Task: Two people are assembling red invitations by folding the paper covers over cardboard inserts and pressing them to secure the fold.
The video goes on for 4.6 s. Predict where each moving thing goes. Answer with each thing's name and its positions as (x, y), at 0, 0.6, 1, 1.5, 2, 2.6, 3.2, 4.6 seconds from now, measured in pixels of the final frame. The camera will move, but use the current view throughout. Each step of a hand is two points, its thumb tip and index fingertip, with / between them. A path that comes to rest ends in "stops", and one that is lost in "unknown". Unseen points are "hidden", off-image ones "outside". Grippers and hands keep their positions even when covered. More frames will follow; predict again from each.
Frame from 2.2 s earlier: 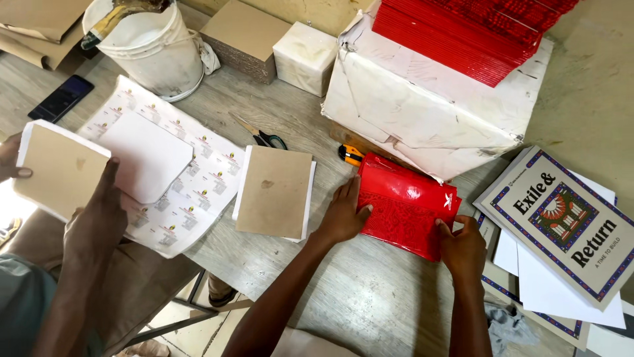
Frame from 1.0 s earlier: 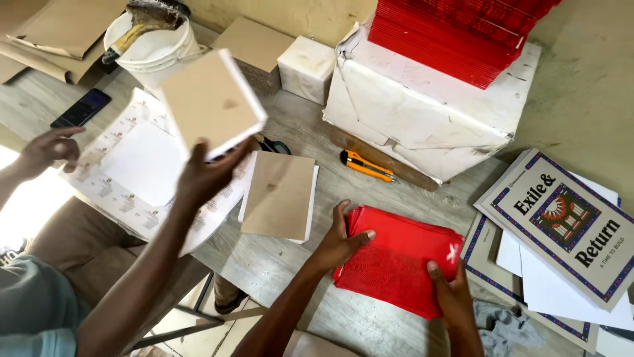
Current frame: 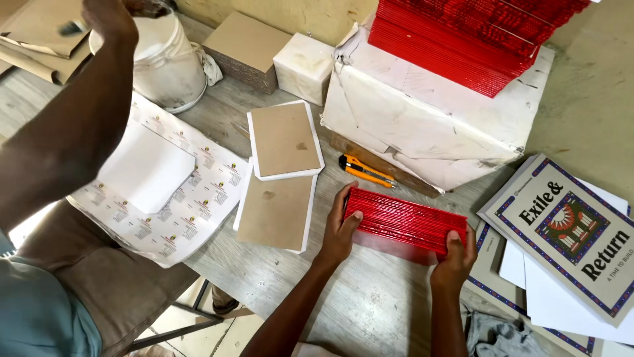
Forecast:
stack of red invitations: (404, 225) (407, 228) (407, 233) (391, 233) (396, 216) stops
cardboard insert with red paper cover: (276, 210) (276, 210) (276, 210) (276, 210) (276, 210) (278, 212) (285, 285) (376, 347)
left hand: (359, 210)/(357, 184) (362, 220)/(355, 185) (356, 230)/(360, 198) (373, 170)/(357, 189) (330, 187)/(340, 181) (254, 213)/(224, 207) (255, 300)/(254, 273) (348, 298)/(342, 294)
right hand: (453, 235)/(450, 223) (459, 246)/(457, 224) (446, 267)/(454, 234) (434, 205)/(420, 234) (457, 239)/(451, 229) (480, 302)/(477, 287) (373, 310)/(356, 287) (409, 332)/(411, 318)

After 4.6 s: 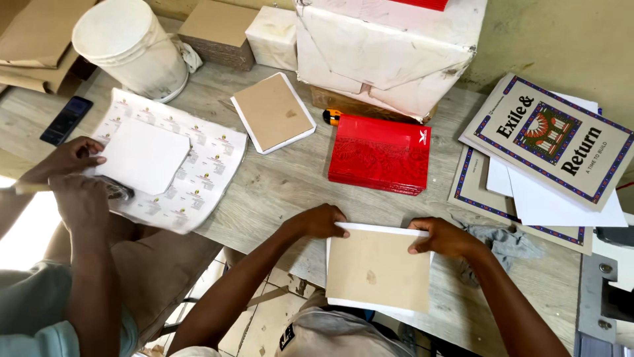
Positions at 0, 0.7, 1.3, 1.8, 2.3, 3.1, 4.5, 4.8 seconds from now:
cardboard insert with red paper cover: (378, 268) (379, 253) (380, 250) (379, 251) (380, 249) (379, 249) (377, 251) (379, 258)
left hand: (348, 235)/(343, 235) (345, 219)/(346, 208) (389, 233)/(395, 217) (399, 254)/(396, 223) (394, 248)/(374, 213) (391, 251)/(363, 217) (389, 243)/(369, 219) (387, 238)/(376, 215)
right hand: (409, 254)/(410, 243) (414, 239)/(420, 227) (413, 243)/(412, 224) (403, 251)/(404, 227) (395, 241)/(400, 211) (395, 245)/(397, 233) (395, 274)/(397, 259) (398, 316)/(388, 316)

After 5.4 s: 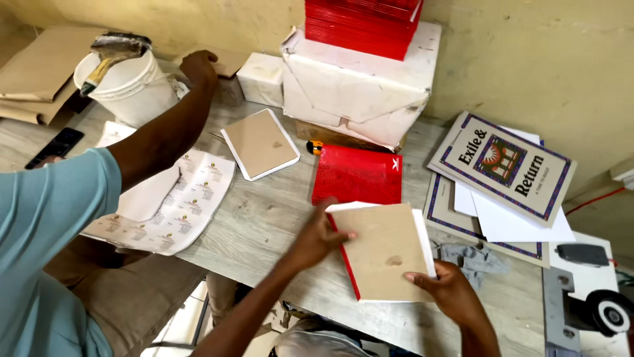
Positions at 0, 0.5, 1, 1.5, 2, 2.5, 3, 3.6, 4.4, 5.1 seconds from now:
cardboard insert with red paper cover: (383, 252) (364, 294) (363, 290) (358, 273) (353, 270) (357, 270) (355, 275) (358, 272) stops
left hand: (356, 236)/(343, 206) (343, 267)/(340, 268) (329, 260)/(332, 256) (323, 243)/(324, 231) (321, 248)/(328, 224) (358, 254)/(361, 239) (357, 259)/(360, 237) (360, 267)/(347, 239) (359, 263)/(352, 237) (360, 259)/(351, 235)
right hand: (408, 277)/(404, 270) (383, 282)/(382, 277) (395, 275)/(385, 263) (393, 257)/(392, 247) (352, 259)/(375, 245) (357, 259)/(374, 242) (359, 259)/(368, 249) (363, 265)/(387, 250) (370, 268)/(385, 243) (374, 286)/(371, 281)

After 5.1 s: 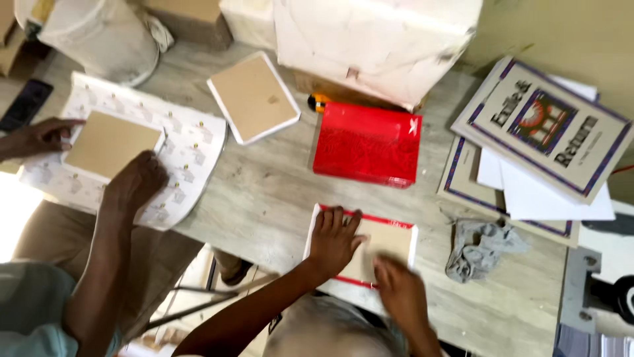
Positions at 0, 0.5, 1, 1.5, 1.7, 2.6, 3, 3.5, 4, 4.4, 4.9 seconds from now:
cardboard insert with red paper cover: (360, 248) (362, 268) (378, 254) (369, 252) (364, 257) (345, 224) (366, 248) (363, 286) (375, 302) (379, 295) (386, 293)
left hand: (365, 237)/(356, 211) (374, 232)/(366, 213) (374, 220)/(377, 230) (355, 222)/(356, 232) (348, 227)/(348, 237) (311, 202)/(323, 197) (335, 230)/(343, 236) (370, 231)/(359, 231) (367, 244)/(363, 240) (367, 242)/(373, 232) (372, 239)/(362, 239)
right hand: (378, 267)/(376, 260) (365, 309)/(355, 308) (408, 293)/(394, 291) (420, 251)/(411, 262) (430, 242)/(430, 270) (370, 287)/(390, 298) (417, 210)/(405, 200) (370, 236)/(371, 245) (371, 246)/(366, 246) (382, 234)/(377, 232) (375, 241)/(367, 238)

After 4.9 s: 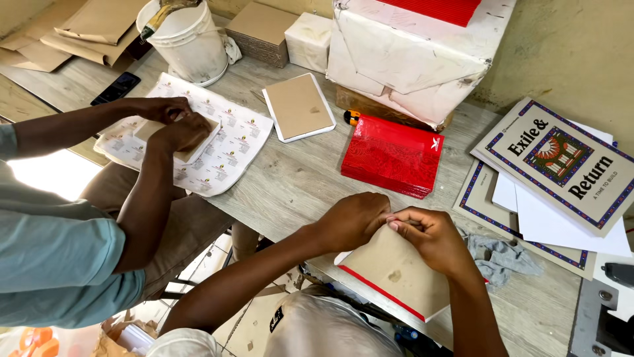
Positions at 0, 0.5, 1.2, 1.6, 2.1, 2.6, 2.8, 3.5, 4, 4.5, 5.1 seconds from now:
cardboard insert with red paper cover: (398, 268) (397, 271) (403, 237) (366, 249) (346, 238) (350, 230) (350, 232) (346, 222) (346, 231) (360, 247) (359, 252)
left hand: (390, 215)/(381, 218) (390, 212)/(379, 222) (350, 216)/(371, 196) (365, 210)/(340, 226) (358, 207)/(340, 225) (355, 184)/(348, 200) (352, 174)/(347, 195) (320, 170)/(335, 178) (331, 168)/(316, 189) (346, 199)/(352, 193) (344, 212)/(345, 202)
right hand: (392, 222)/(385, 220) (397, 229)/(390, 229) (469, 212)/(463, 213) (413, 212)/(409, 194) (359, 202)/(365, 204) (362, 183)/(374, 187) (365, 189)/(365, 190) (412, 210)/(394, 212) (395, 205)/(391, 207) (401, 212)/(398, 210) (398, 214)/(395, 213)

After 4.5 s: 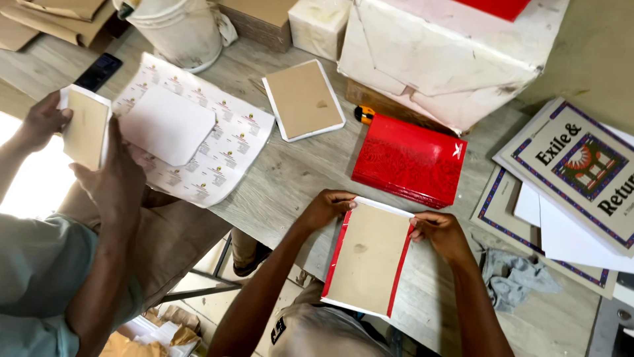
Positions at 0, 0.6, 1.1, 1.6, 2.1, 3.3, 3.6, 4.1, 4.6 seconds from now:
grey cloth rag: (515, 280) (515, 280) (515, 280) (515, 280) (450, 219) (460, 253) (416, 225) (435, 248) (432, 247)
left hand: (355, 206)/(361, 199) (353, 219)/(353, 207) (367, 232)/(376, 215) (366, 234)/(375, 219) (368, 242)/(372, 221) (369, 238)/(370, 216) (370, 239)/(368, 216) (370, 237)/(359, 211) (369, 235)/(358, 210)
right hand: (414, 221)/(410, 217) (409, 222)/(407, 220) (371, 234)/(390, 216) (383, 243)/(388, 233) (420, 226)/(420, 220) (448, 281)/(435, 258) (386, 223)/(376, 217) (404, 226)/(403, 228) (403, 229)/(402, 231)

